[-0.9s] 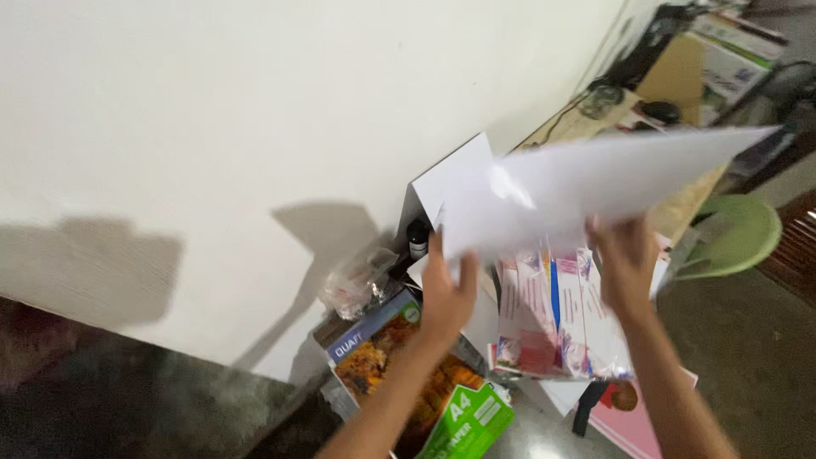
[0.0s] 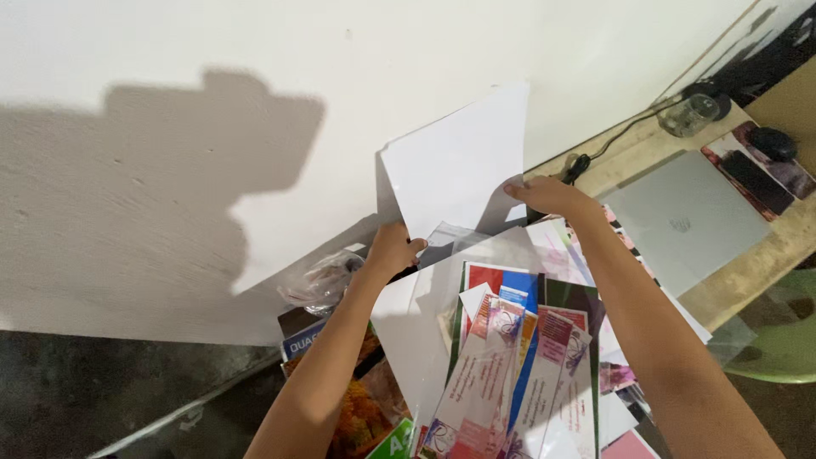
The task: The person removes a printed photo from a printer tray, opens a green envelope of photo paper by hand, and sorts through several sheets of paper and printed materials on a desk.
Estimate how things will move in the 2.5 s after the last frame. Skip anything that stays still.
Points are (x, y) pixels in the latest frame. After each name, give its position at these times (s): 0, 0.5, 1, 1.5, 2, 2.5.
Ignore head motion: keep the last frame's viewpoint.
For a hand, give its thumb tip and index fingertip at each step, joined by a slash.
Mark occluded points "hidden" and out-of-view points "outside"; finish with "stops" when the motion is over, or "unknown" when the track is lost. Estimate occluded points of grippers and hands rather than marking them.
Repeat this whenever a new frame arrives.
glossy white photo paper sheet: (459, 168) (471, 167) (471, 159) (466, 168) (466, 200) (472, 199)
left hand: (424, 242)/(416, 247) (429, 242)/(421, 244) (426, 243)/(425, 244) (410, 216)/(403, 224) (402, 199)/(397, 196) (443, 217)/(400, 200)
right hand: (507, 188)/(522, 191) (513, 207)/(538, 205) (508, 185)/(529, 171) (507, 195)/(532, 174) (510, 157)/(529, 119) (512, 178)/(524, 145)

